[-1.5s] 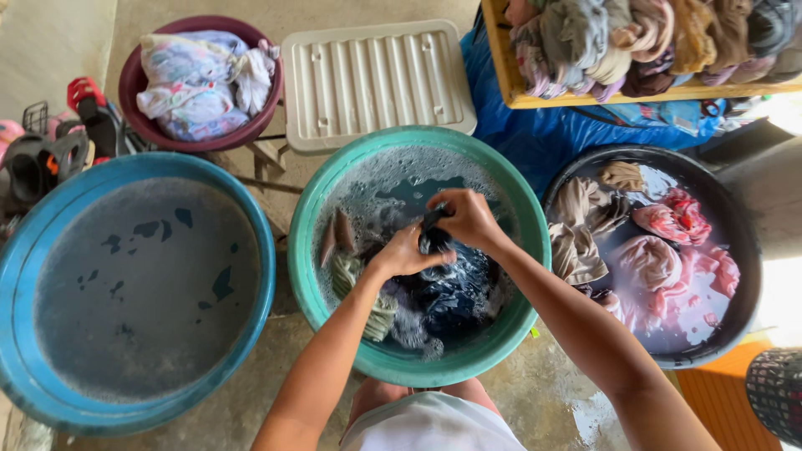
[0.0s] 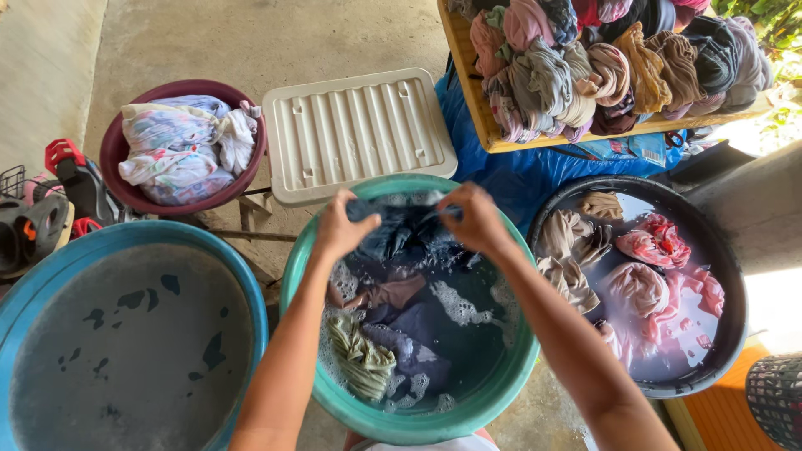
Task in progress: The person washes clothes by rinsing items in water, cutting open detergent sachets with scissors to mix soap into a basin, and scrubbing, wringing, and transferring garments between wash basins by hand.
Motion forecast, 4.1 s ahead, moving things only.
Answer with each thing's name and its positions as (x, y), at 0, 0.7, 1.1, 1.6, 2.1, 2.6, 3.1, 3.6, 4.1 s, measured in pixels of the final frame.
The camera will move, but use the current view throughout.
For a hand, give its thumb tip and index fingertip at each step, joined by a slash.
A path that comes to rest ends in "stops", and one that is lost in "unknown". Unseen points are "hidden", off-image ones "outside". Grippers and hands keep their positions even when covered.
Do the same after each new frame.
dark navy garment: (401, 229) (419, 246) (421, 243) (399, 246) (408, 264) (423, 249) (398, 264) (395, 255) (402, 279)
left hand: (378, 217)/(355, 206) (375, 275)/(372, 253) (416, 238)/(406, 228) (350, 229)/(337, 220) (371, 236)/(391, 244) (394, 227)/(413, 229) (370, 234)/(402, 249) (404, 249)/(399, 240) (446, 317)/(447, 312)
right hand: (445, 216)/(439, 208) (457, 285)/(458, 273) (436, 286)/(437, 232) (451, 249)/(444, 239) (428, 252)/(427, 238) (462, 211)/(423, 222) (411, 234)/(408, 229) (413, 220)/(402, 224) (376, 278)/(375, 278)

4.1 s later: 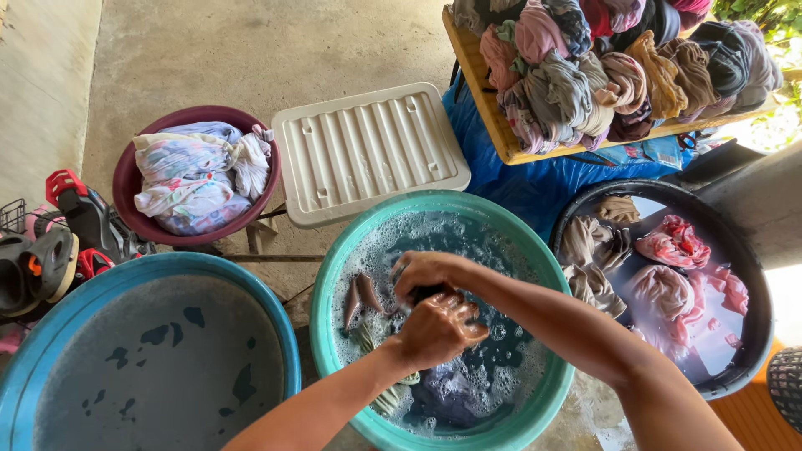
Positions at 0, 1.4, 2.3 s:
dark navy garment: (430, 294) (659, 251) (635, 258)
left hand: (478, 330)/(480, 326) (628, 240)/(616, 218) (578, 218)/(582, 210)
right hand: (403, 294)/(403, 294) (699, 271)/(715, 257) (653, 249)/(654, 248)

